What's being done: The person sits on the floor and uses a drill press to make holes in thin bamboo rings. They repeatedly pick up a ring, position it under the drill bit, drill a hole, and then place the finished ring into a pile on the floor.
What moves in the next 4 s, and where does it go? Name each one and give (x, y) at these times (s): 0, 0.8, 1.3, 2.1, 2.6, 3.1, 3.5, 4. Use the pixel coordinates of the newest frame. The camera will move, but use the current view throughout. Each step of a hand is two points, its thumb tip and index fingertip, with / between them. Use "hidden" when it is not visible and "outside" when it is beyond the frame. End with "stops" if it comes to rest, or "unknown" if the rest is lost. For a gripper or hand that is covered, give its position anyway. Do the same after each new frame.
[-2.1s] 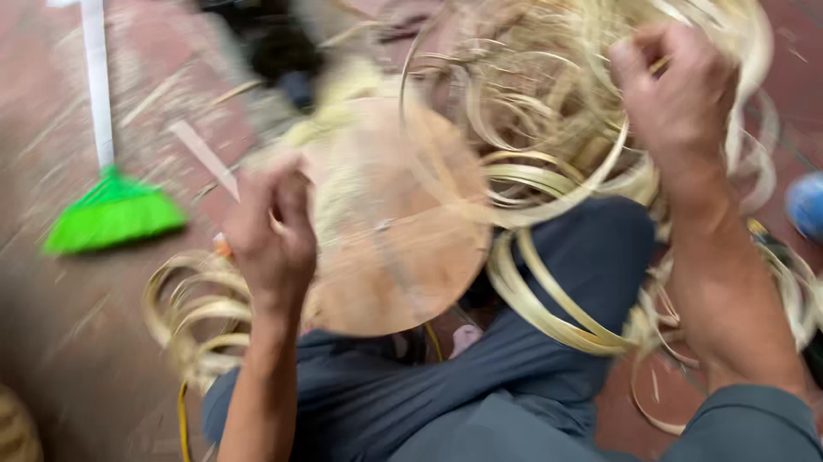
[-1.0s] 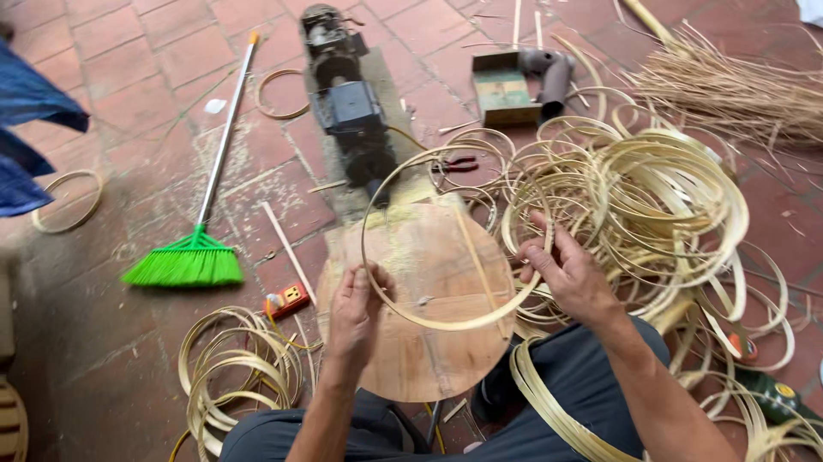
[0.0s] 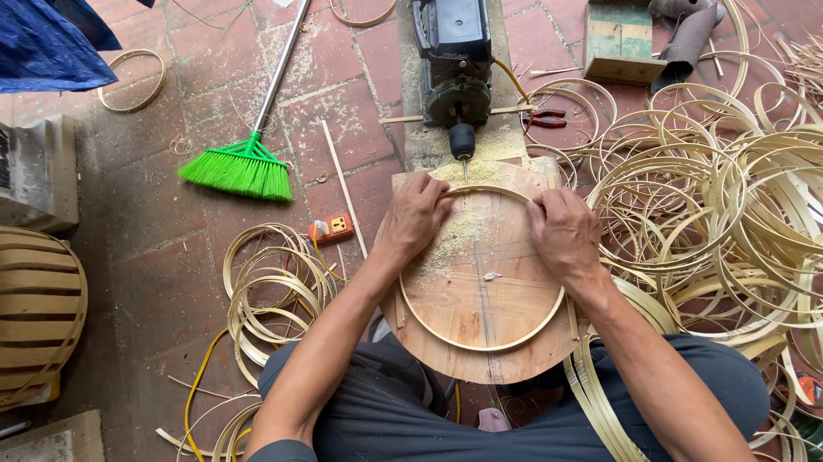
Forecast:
left hand: (451, 201)/(441, 195) (449, 190)/(434, 190) (452, 189)/(436, 193) (434, 196)/(422, 196) (442, 197)/(427, 201) (443, 204)/(428, 206) (443, 203)/(429, 204) (436, 203)/(426, 206)
right hand: (530, 206)/(536, 211) (522, 197)/(528, 200) (522, 201)/(531, 206) (541, 221)/(549, 211) (533, 220)/(536, 206) (529, 217)/(538, 218) (526, 212)/(539, 214) (522, 206)/(533, 210)

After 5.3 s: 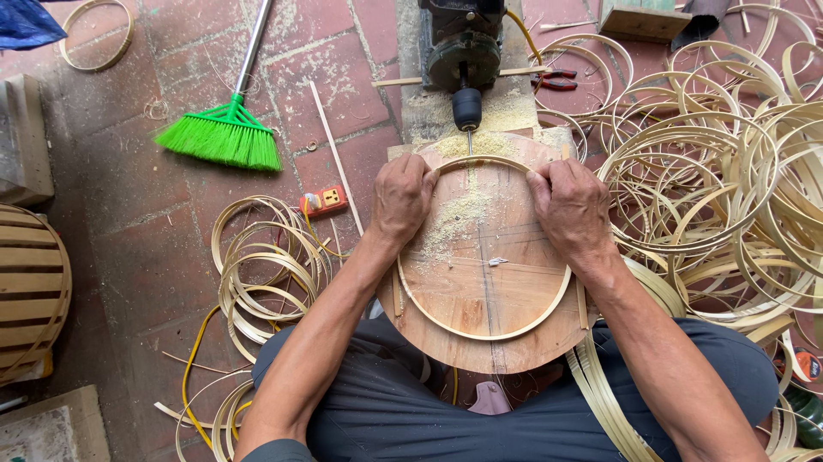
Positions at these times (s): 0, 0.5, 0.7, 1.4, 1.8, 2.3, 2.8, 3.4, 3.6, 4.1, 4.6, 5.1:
thin bamboo ring: (484, 248) (499, 260) (495, 264) (492, 252) (487, 250) (487, 250) (484, 248) (483, 253) (495, 269) (495, 249) (486, 244) (485, 245)
left hand: (436, 174)/(424, 178) (428, 197)/(413, 192) (458, 189)/(436, 171) (451, 180)/(437, 179) (446, 178)/(430, 179) (444, 177)/(427, 180) (442, 172)/(427, 179) (439, 177)/(425, 180) (428, 209)/(407, 214) (445, 174)/(434, 176) (441, 172)/(430, 175) (437, 172)/(426, 176)
right hand: (532, 178)/(542, 184) (572, 233)/(589, 209) (545, 197)/(550, 182) (552, 189)/(557, 187) (541, 187)/(554, 191) (540, 184)/(551, 189) (537, 182)/(548, 185) (541, 193)/(555, 193) (578, 231)/(581, 214) (565, 205)/(575, 193) (551, 190)/(561, 193) (549, 187)/(558, 191)

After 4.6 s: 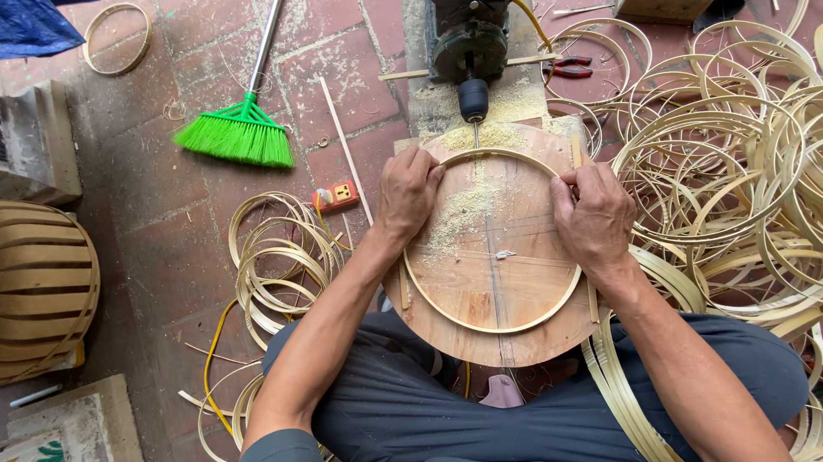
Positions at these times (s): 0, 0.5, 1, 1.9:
left hand: (444, 167)/(432, 171) (440, 168)/(428, 172) (439, 167)/(428, 174) (630, 413)/(640, 410)
right hand: (558, 182)/(567, 185) (555, 179)/(565, 184) (550, 180)/(558, 183) (786, 443)/(783, 426)

